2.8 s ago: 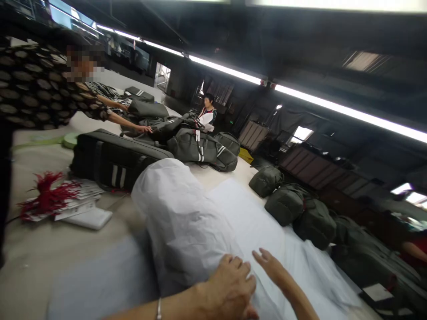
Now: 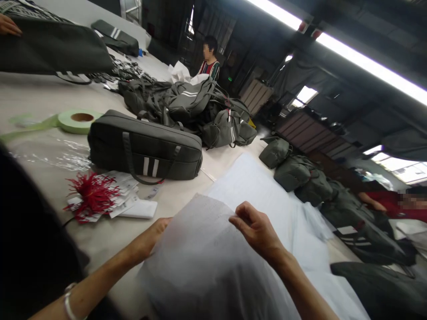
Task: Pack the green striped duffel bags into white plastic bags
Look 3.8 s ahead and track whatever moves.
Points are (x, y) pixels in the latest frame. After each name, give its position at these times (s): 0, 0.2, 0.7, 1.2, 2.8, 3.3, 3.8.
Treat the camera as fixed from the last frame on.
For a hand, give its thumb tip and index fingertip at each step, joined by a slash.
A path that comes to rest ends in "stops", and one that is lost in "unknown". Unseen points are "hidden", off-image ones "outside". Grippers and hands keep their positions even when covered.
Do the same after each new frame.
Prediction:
duffel bag wrapped in white plastic: (210, 267) (214, 269) (228, 281) (236, 287) hidden hidden (265, 291)
left hand: (184, 242)/(180, 242) (182, 245)/(183, 242) (245, 277)/(248, 259) (246, 245)/(244, 234) unknown
right hand: (230, 217)/(237, 220) (225, 216)/(228, 217) (230, 210)/(230, 208) (262, 234)/(262, 232) outside outside (358, 294)/(354, 294)

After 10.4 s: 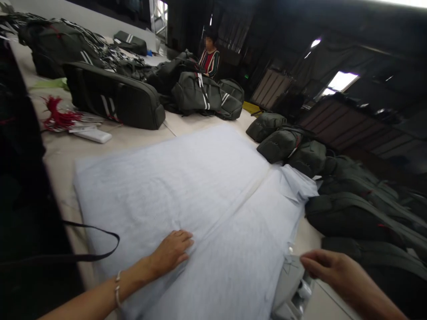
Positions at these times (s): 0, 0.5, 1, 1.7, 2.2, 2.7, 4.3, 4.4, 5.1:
white plastic bag: (170, 196) (170, 196) (168, 192) hidden hidden (189, 190) (175, 200) (177, 201) (181, 204)
left hand: (185, 255)/(195, 245) (151, 226)/(161, 216) (140, 230)/(155, 222) unknown
right hand: (303, 261)/(306, 266) (160, 248)/(171, 248) (160, 244)/(159, 246) unknown

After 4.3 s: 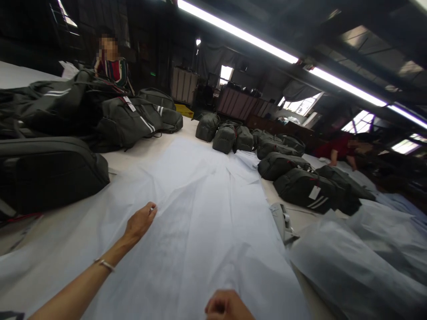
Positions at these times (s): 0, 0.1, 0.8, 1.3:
white plastic bag: (180, 240) (183, 238) (188, 228) (187, 201)
left hand: (155, 209)/(155, 210) (158, 207)/(157, 210) (156, 198)/(154, 204) (172, 212)/(175, 210)
right hand: (207, 312)/(209, 315) (224, 271)/(227, 271) (234, 222)/(231, 228) (200, 215)/(199, 201)

